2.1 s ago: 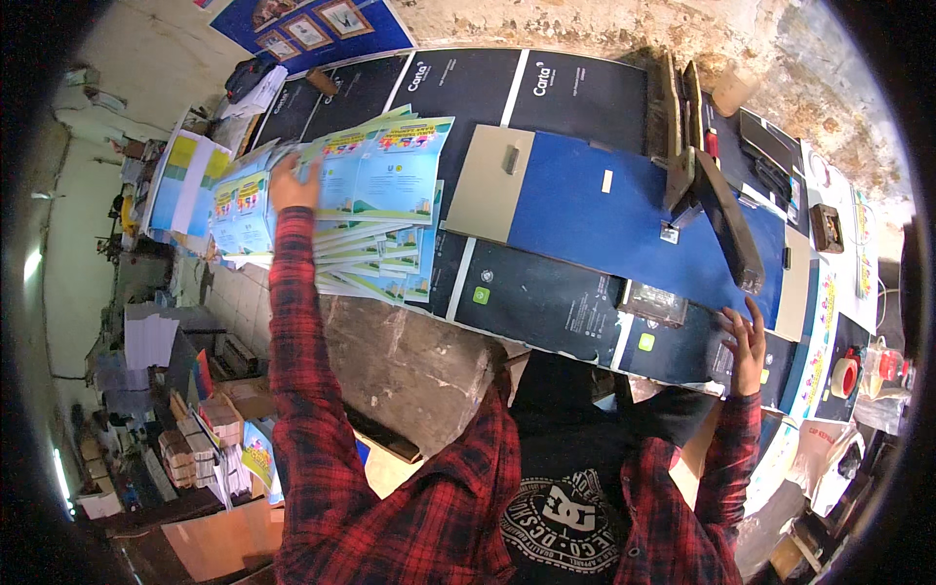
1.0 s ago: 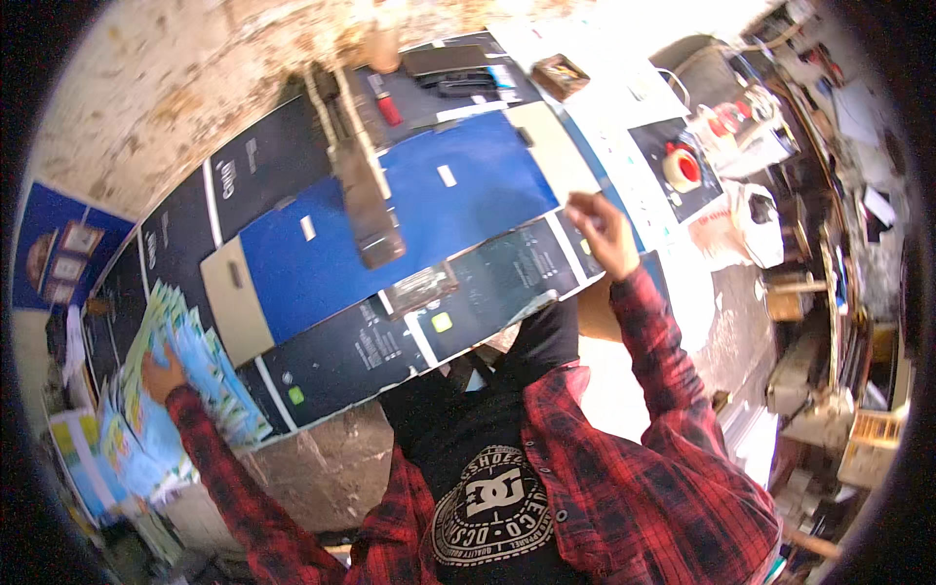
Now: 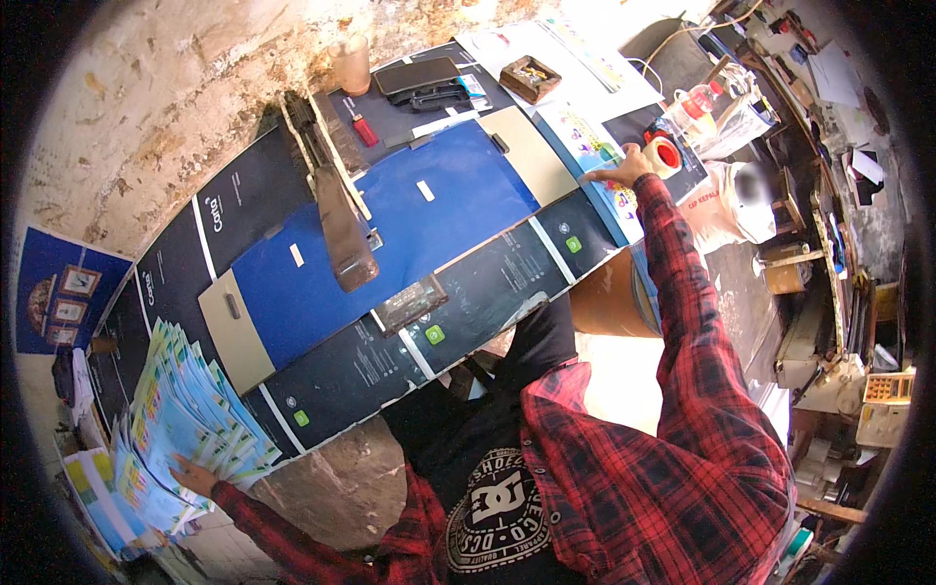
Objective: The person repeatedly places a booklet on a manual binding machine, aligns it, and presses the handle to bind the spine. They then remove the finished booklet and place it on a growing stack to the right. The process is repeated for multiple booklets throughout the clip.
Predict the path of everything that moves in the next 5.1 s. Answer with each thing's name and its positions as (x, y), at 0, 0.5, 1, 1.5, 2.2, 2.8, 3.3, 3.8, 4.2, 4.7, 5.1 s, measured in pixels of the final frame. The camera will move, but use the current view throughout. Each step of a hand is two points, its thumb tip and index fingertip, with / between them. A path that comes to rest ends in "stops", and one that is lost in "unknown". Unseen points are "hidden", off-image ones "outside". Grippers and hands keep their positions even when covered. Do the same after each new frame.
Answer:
light blue printed booklet: (603, 167) (596, 170) (496, 296) (409, 232) (429, 219) (426, 215) (417, 217) (421, 218) (425, 216) (437, 209) (436, 212)
left hand: (174, 453)/(169, 464) (432, 436)/(419, 398) (432, 325)/(427, 318) (332, 260)/(333, 252) (324, 255)/(327, 257) (322, 254)/(324, 259) (316, 259)/(318, 264) (318, 257)/(320, 260) (319, 258)/(322, 257) (340, 242)/(343, 245) (338, 256)/(328, 248)
right hand: (591, 176)/(630, 148) (605, 150)/(618, 159) (492, 262)/(490, 235) (422, 228)/(433, 185) (430, 211)/(447, 176) (423, 208)/(434, 172) (399, 217)/(418, 175) (419, 211)/(437, 165) (412, 209)/(433, 164) (396, 210)/(412, 168) (394, 213)/(403, 170)

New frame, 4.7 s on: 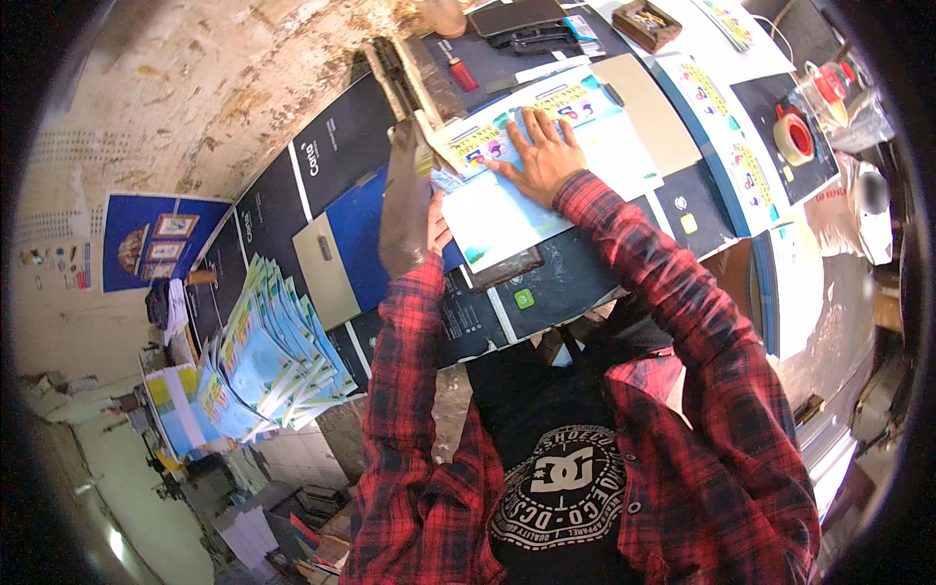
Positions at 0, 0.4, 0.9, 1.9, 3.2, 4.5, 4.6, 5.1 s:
light blue printed booklet: (541, 164) (542, 168) (528, 166) (518, 170) (488, 182) (487, 192) (484, 195) (493, 196)
metal binding stapler lever handle: (405, 199) (405, 199) (405, 199) (385, 193) (400, 207) stops
left hand: (438, 192)/(443, 193) (435, 206)/(426, 197) (480, 226)/(453, 200) (477, 224)/(452, 200) (445, 241)/(431, 210) (400, 214)/(406, 213) (393, 218)/(401, 218) (401, 223)/(407, 227)
right hand: (496, 162)/(515, 118) (494, 166)/(504, 120) (566, 135)/(577, 85) (416, 252)/(403, 171) (503, 110)/(509, 44) (537, 209)/(551, 142) (525, 213)/(535, 146) (527, 197)/(541, 139)

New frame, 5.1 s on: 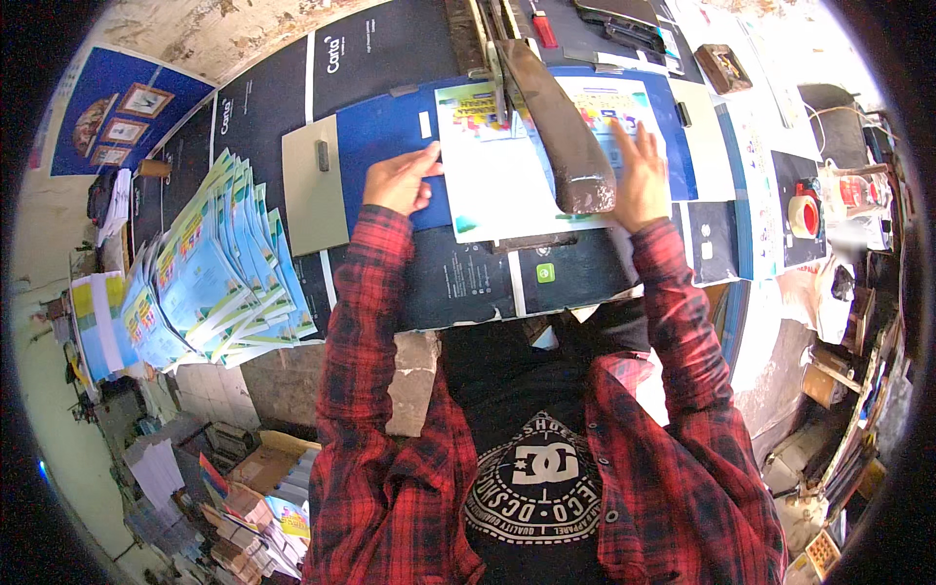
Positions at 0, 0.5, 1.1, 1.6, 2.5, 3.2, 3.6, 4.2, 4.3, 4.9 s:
light blue printed booklet: (547, 156) (472, 160) (487, 154) (484, 156) (481, 159) (466, 158) (438, 164) (444, 166) (440, 165) (447, 173)
metal binding stapler lever handle: (560, 129) (560, 129) (560, 129) (560, 129) (524, 100) (589, 109) (589, 109) (535, 103) (522, 96) (554, 114)
left hand: (438, 147)/(435, 156) (355, 167)/(355, 183) (371, 159)/(363, 167) (490, 198)/(467, 147) (502, 191)/(474, 147) (479, 196)/(453, 150) (451, 193)/(423, 152) (452, 194)/(420, 152) (440, 194)/(407, 155) (346, 183)/(336, 188)
right hand: (579, 170)/(612, 122) (518, 195)/(540, 138) (527, 180)/(554, 124) (534, 181)/(550, 126) (479, 214)/(494, 110) (593, 136)/(597, 114) (606, 108)/(590, 101) (467, 215)/(501, 121) (468, 213)/(495, 116) (569, 147)/(573, 122)

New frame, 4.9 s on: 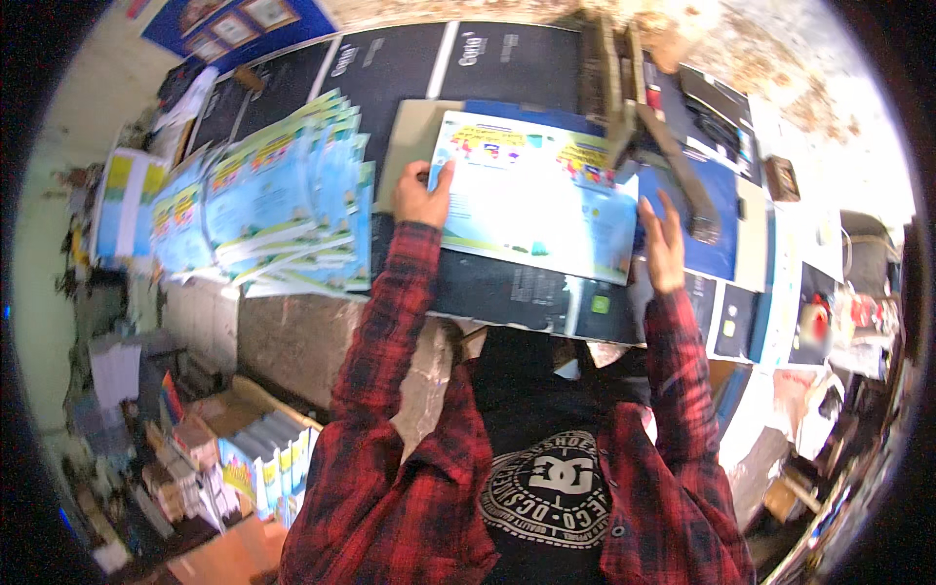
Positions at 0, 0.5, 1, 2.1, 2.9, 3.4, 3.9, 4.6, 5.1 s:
light blue printed booklet: (538, 193) (272, 189) (267, 188) (266, 177) stops
light blue printed booklet: (782, 290) (782, 290) (782, 290) (776, 287) (770, 284) (693, 390) (624, 268) (612, 211) (637, 211)
left hand: (447, 166)/(431, 167) (132, 190)/(119, 196) (347, 174)/(313, 149) (241, 232)/(227, 231) (695, 320)/(703, 304) (632, 394)/(638, 343) (568, 228)/(570, 225) (511, 172)/(514, 174) (527, 162)/(535, 176)
right hand: (647, 207)/(654, 188) (691, 302)/(709, 278) (688, 343)/(704, 320) (761, 295)/(789, 305) (777, 283)/(784, 293) (715, 373)/(714, 368) (648, 215)/(656, 202) (630, 195)/(657, 174) (650, 196)/(675, 181)

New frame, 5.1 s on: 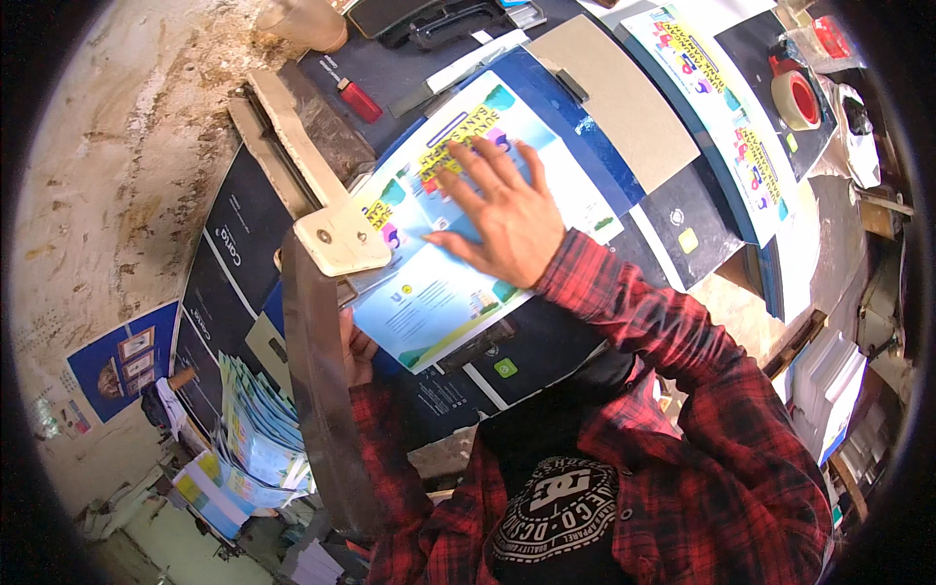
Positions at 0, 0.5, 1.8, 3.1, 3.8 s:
light blue printed booklet: (465, 222) (486, 206) (486, 203) (475, 215) (482, 221)
metal binding stapler lever handle: (325, 388) (325, 388) (325, 388) (325, 388) (332, 326)
left hand: (336, 311)/(356, 307) (361, 294)/(374, 291) (357, 300)/(369, 294) (445, 282)/(400, 257) (447, 286)/(400, 260)
right hand: (439, 232)/(450, 171) (468, 208)/(485, 137) (464, 216)/(484, 124) (435, 147)/(417, 83) (383, 368)/(341, 304)

